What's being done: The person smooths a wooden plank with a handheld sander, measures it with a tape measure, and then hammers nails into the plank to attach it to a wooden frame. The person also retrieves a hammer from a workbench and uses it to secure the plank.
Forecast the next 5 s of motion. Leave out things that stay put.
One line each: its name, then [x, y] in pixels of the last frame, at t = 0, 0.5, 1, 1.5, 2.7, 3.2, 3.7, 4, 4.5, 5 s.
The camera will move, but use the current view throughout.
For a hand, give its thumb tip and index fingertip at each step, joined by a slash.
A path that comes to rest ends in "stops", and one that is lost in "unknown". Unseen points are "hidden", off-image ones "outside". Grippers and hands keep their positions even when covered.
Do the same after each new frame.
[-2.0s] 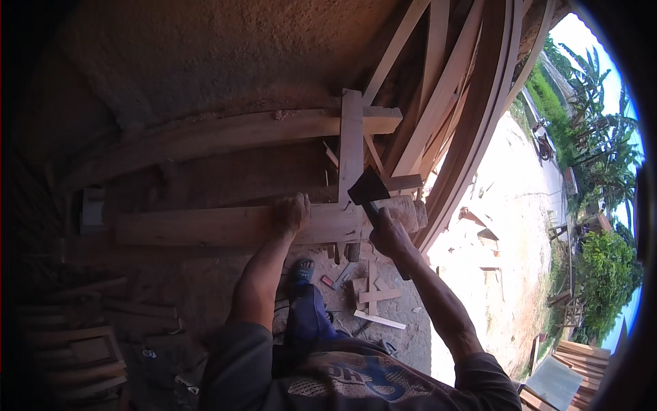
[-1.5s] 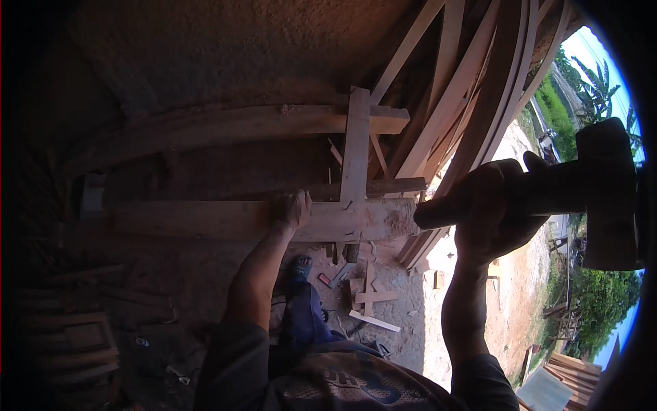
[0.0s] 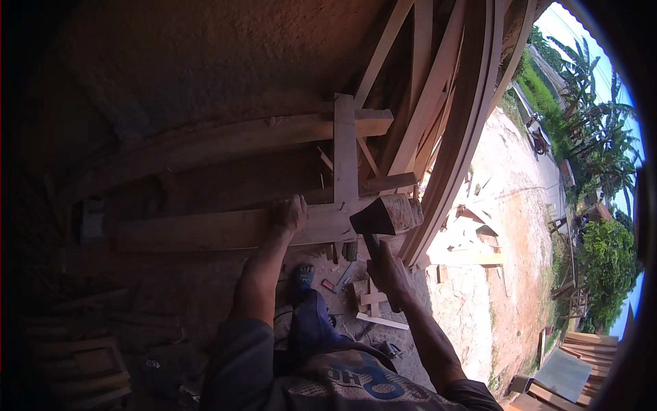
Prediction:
hatchet with wooden handle: [373, 237] [371, 248] [542, 240] [392, 244] [394, 251] [369, 295] [377, 284] [417, 184] [388, 227] [389, 310]
left hand: [304, 198]/[299, 204] [305, 196]/[302, 197] [303, 198]/[299, 202] [304, 196]/[300, 202] [307, 197]/[302, 202] [299, 195]/[296, 199] [271, 199]/[270, 195] [291, 200]/[286, 206] [288, 198]/[285, 201] [186, 246]/[191, 246]
right hand: [371, 263]/[379, 245] [376, 267]/[379, 252] [431, 241]/[447, 225] [387, 268]/[399, 249] [384, 266]/[393, 257] [358, 318]/[368, 314] [368, 305]/[377, 298] [396, 207]/[411, 189] [382, 253]/[390, 242] [375, 327]/[378, 325]

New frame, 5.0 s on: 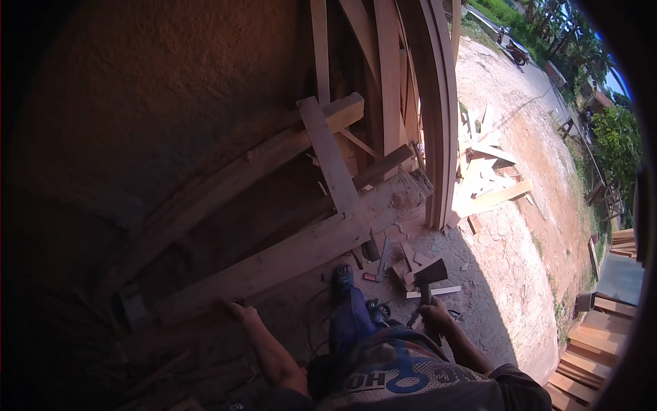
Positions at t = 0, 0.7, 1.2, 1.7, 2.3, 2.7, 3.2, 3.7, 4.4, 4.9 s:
hatchet with wooden handle: [427, 288] [416, 289] [399, 289] [377, 280] [379, 297] [391, 292] [411, 280] [409, 263] [394, 246] [402, 247]
long wide wooden plank: [263, 270] [228, 252] [81, 222] [257, 206] [121, 269] [285, 209] [287, 259] [287, 265] [287, 251] [282, 250]
left hand: [221, 299]/[226, 296] [154, 299]/[155, 292] [76, 259]/[78, 256] [213, 251]/[202, 245] [105, 245]/[138, 231] [239, 227]/[233, 237] [270, 259]/[261, 266] [272, 251]/[261, 252] [328, 226]/[331, 218] [322, 229]/[322, 221]
right hand: [419, 309]/[422, 306] [406, 311]/[410, 309] [402, 311]/[406, 301] [381, 303]/[387, 293] [382, 320]/[387, 311] [391, 317]/[399, 311] [403, 305]/[412, 302] [401, 286]/[407, 283] [384, 269]/[397, 262] [389, 267]/[400, 266]

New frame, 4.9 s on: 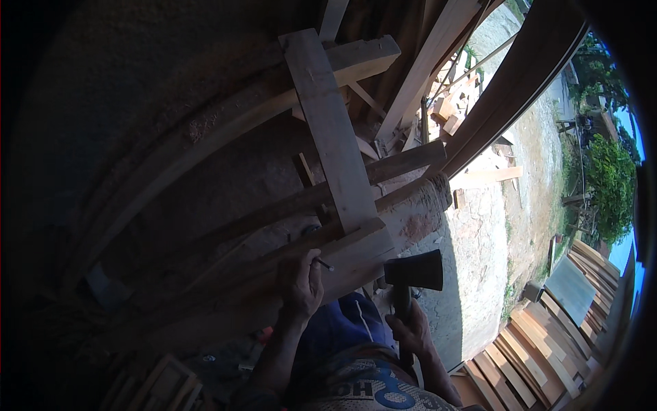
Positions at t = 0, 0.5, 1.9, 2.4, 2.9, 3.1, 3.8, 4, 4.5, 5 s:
hatchet with wooden handle: [407, 290] [389, 162] [401, 276] [411, 267] [410, 267] [410, 265] [411, 262] [413, 265] [420, 278] [416, 280]
long wide wooden plank: [262, 298] [263, 299] [268, 297] [268, 296] [265, 303] [263, 301] [269, 314] [266, 312] [267, 303] [267, 297]
short narrow wooden board: [335, 139] [332, 141] [320, 151] [303, 156] stops
metal nail: [324, 264] [323, 238] [321, 231] [321, 228] [317, 235] [313, 233] [330, 252] [323, 254] [319, 260] [326, 261]
left hand: [313, 264]/[314, 252] [319, 244]/[315, 243] [319, 239]/[314, 237] [320, 238]/[314, 237] [317, 240]/[313, 239] [313, 241]/[309, 239] [338, 255]/[343, 248] [331, 252]/[333, 247] [329, 260]/[331, 254] [334, 261]/[337, 254]
right hand: [389, 317]/[399, 310] [379, 193]/[375, 175] [376, 289]/[380, 278] [387, 281]/[391, 272] [388, 280]/[392, 273] [387, 278]/[392, 270] [389, 277]/[390, 268] [393, 279]/[392, 271] [401, 290]/[403, 287] [398, 292]/[400, 289]

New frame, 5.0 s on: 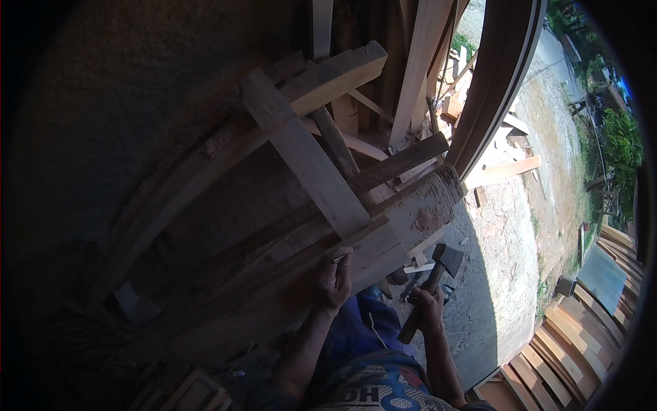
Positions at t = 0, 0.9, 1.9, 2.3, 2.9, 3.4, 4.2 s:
hatchet with wooden handle: [435, 276] [442, 274] [424, 285] [419, 277] [420, 276] [391, 248] hidden
long wide wooden plank: [282, 294] [284, 320] [277, 352] [277, 352] [277, 352] [277, 352] [271, 338]
metal nail: [339, 258] [343, 222] [353, 213] [352, 217] [355, 212] stops
left hand: [346, 258]/[348, 251] [349, 233]/[350, 231] [356, 230]/[355, 226] [356, 233]/[354, 231] [359, 228]/[357, 224] [363, 227]/[360, 223] [311, 230]/[305, 239]
right hand: [417, 289]/[420, 287] [430, 298]/[432, 287] [411, 312]/[428, 290] [418, 307]/[431, 284] [415, 303]/[426, 278] [405, 281]/[410, 256] [516, 371]/[528, 367]

